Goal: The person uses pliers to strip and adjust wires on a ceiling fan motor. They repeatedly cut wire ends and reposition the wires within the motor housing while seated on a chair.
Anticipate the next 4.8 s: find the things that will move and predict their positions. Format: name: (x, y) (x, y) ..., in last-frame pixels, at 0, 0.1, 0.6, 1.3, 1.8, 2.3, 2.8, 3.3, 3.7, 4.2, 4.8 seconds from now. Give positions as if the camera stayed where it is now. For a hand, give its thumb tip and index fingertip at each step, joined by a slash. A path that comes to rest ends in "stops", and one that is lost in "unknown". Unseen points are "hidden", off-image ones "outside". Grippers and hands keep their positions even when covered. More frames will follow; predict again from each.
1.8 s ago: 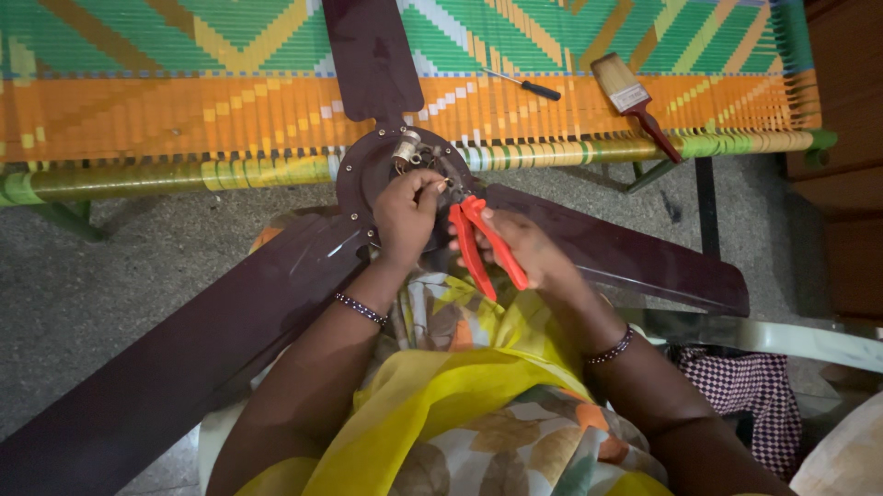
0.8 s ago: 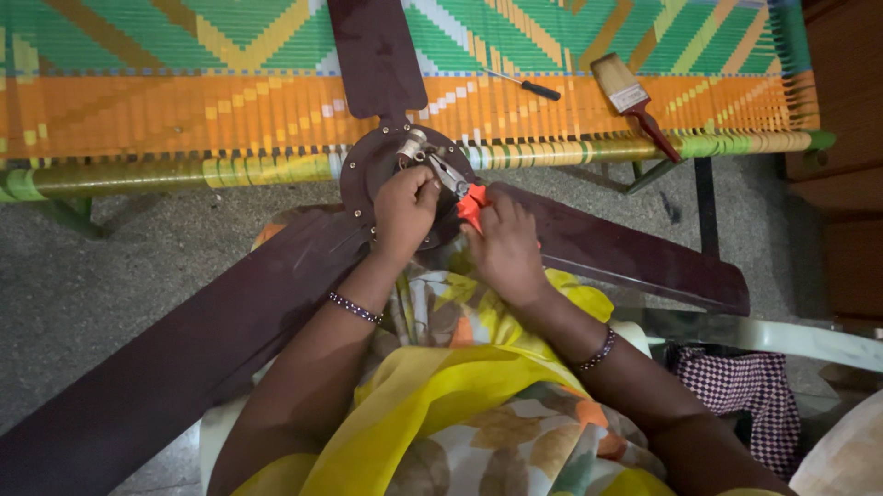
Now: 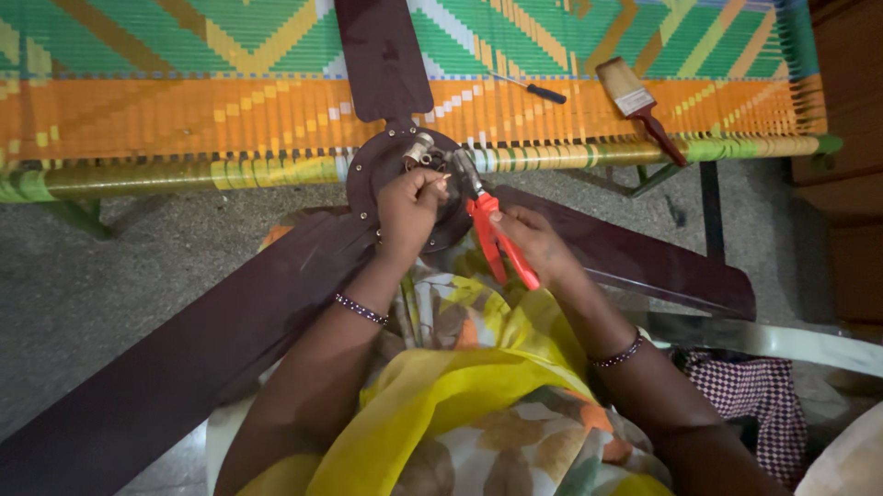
left hand: (441, 180)/(444, 180) (444, 182)/(443, 178) (443, 181)/(443, 178) (444, 183)/(441, 186) (440, 184)/(442, 188) (443, 182)/(442, 182) (443, 183)/(443, 183) (442, 184)/(443, 183) (436, 189)/(432, 174) (487, 197)/(487, 206) (497, 198)/(492, 205)
right hand: (495, 215)/(492, 233) (491, 219)/(491, 234) (473, 229)/(488, 239) (493, 211)/(468, 223) (506, 204)/(478, 216) (484, 220)/(484, 235) (484, 221)/(477, 230) (478, 221)/(477, 232) (485, 210)/(474, 225) (480, 222)/(472, 225) (484, 233)/(480, 231)

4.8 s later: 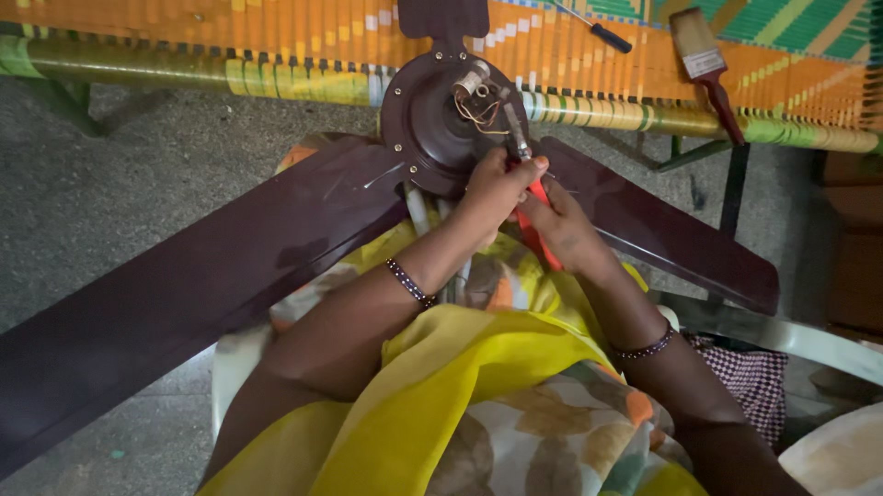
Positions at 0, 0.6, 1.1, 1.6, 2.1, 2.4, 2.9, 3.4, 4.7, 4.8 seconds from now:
red-handled pliers: (528, 176) (526, 168) (522, 168) (525, 166) (527, 164) (534, 158) (535, 170) (529, 161) (543, 165) (545, 168)
left hand: (543, 158)/(532, 165) (547, 167)/(529, 157) (543, 167)/(529, 159) (546, 164)/(536, 167) (549, 164)/(544, 180) (557, 154)/(555, 174) (491, 143)/(484, 130) (468, 112)/(464, 111) (478, 129)/(474, 127) (481, 130)/(475, 127)
right hand: (521, 195)/(514, 192) (522, 200)/(512, 190) (525, 198)/(511, 191) (523, 194)/(513, 192) (527, 192)/(517, 185) (533, 186)/(522, 176) (536, 191)/(529, 196) (520, 201)/(534, 190) (542, 209)/(560, 184) (541, 212)/(561, 189)

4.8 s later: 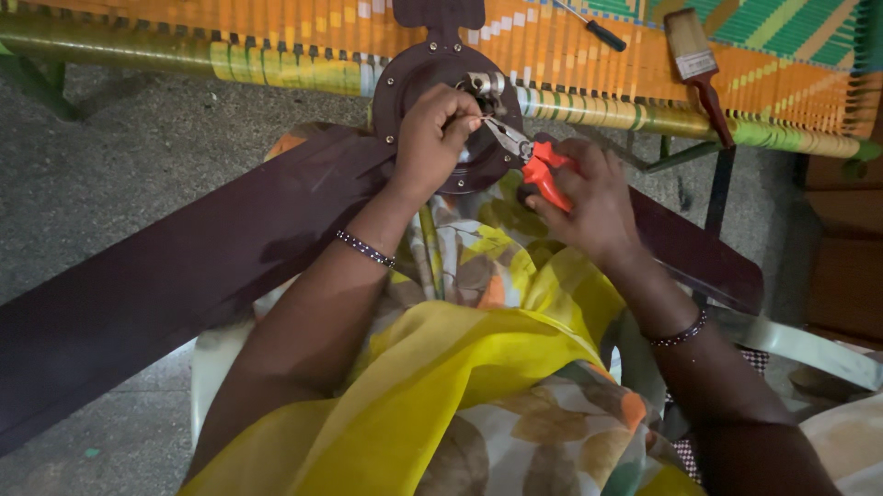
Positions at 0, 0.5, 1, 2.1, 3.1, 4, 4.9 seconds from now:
red-handled pliers: (539, 160) (542, 161) (546, 160) (528, 176) (516, 167) stops
left hand: (475, 119)/(469, 117) (478, 118)/(474, 113) (476, 120)/(478, 115) (485, 117)/(480, 108) (489, 122)/(483, 97) stops
right hand: (535, 204)/(555, 181) (538, 202)/(559, 180) (540, 197)/(566, 184) (532, 194)/(523, 195) (528, 181)/(512, 192) (528, 180)/(510, 183) (527, 183)/(514, 178)

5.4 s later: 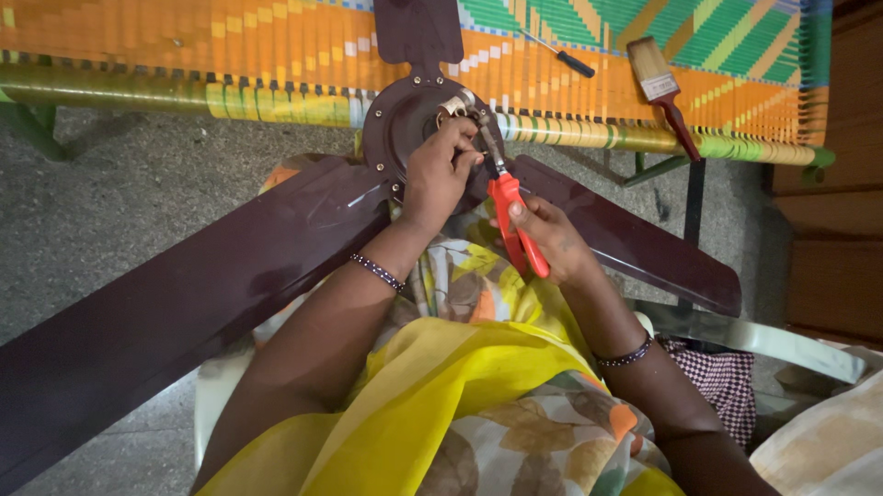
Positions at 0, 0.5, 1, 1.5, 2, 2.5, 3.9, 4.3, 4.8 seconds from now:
left hand: (477, 151)/(471, 128) (478, 151)/(471, 129) (478, 151)/(471, 130) (485, 152)/(469, 153) (527, 186)/(509, 186) (525, 187)/(505, 188) stops
right hand: (516, 204)/(500, 202) (517, 205)/(501, 202) (500, 211)/(497, 212) (500, 209)/(495, 203) (507, 223)/(502, 198) (490, 229)/(481, 213) (496, 228)/(481, 214) (490, 231)/(486, 224) (488, 232)/(478, 211)

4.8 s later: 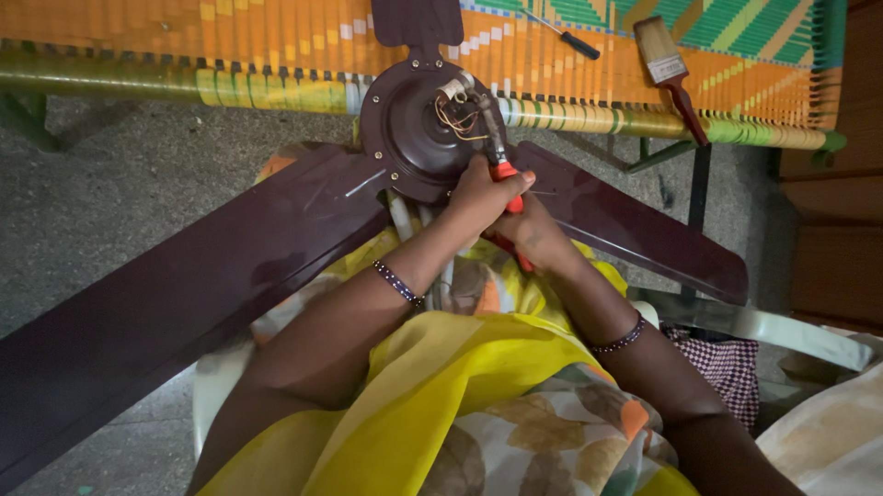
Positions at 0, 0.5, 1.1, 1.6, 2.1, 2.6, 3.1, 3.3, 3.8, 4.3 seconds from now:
left hand: (532, 176)/(503, 174) (477, 143)/(474, 134) (472, 138)/(471, 131) stops
right hand: (490, 223)/(480, 202) (495, 204)/(489, 186) (496, 204)/(491, 182) (500, 213)/(492, 173) (503, 209)/(497, 161) (498, 205)/(490, 188) (487, 204)/(484, 184) (480, 206)/(482, 191) (503, 198)/(486, 181) (510, 188)/(482, 182)

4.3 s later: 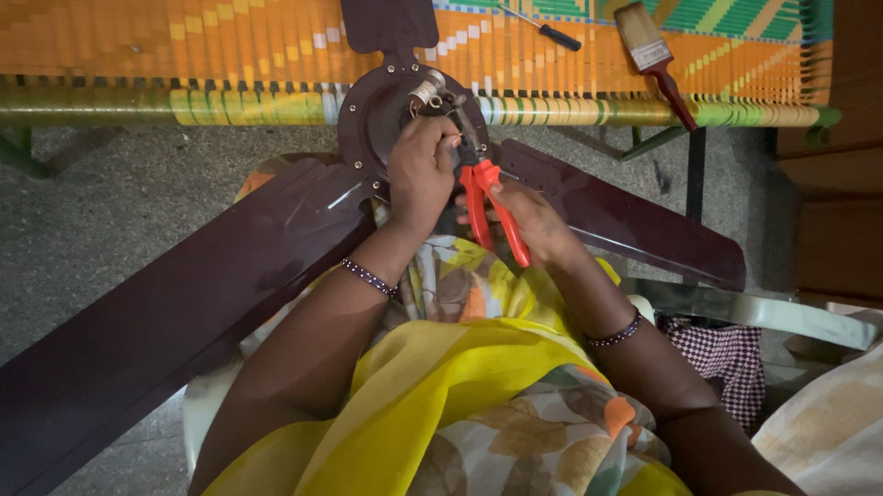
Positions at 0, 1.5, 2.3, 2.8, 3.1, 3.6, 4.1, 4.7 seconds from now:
right hand: (496, 185)/(469, 181) (487, 193)/(475, 192) (480, 203)/(490, 176) (471, 199)/(471, 191) (477, 182)/(460, 188) (502, 177)/(465, 198) (475, 196)/(509, 160) (489, 191)/(475, 185)

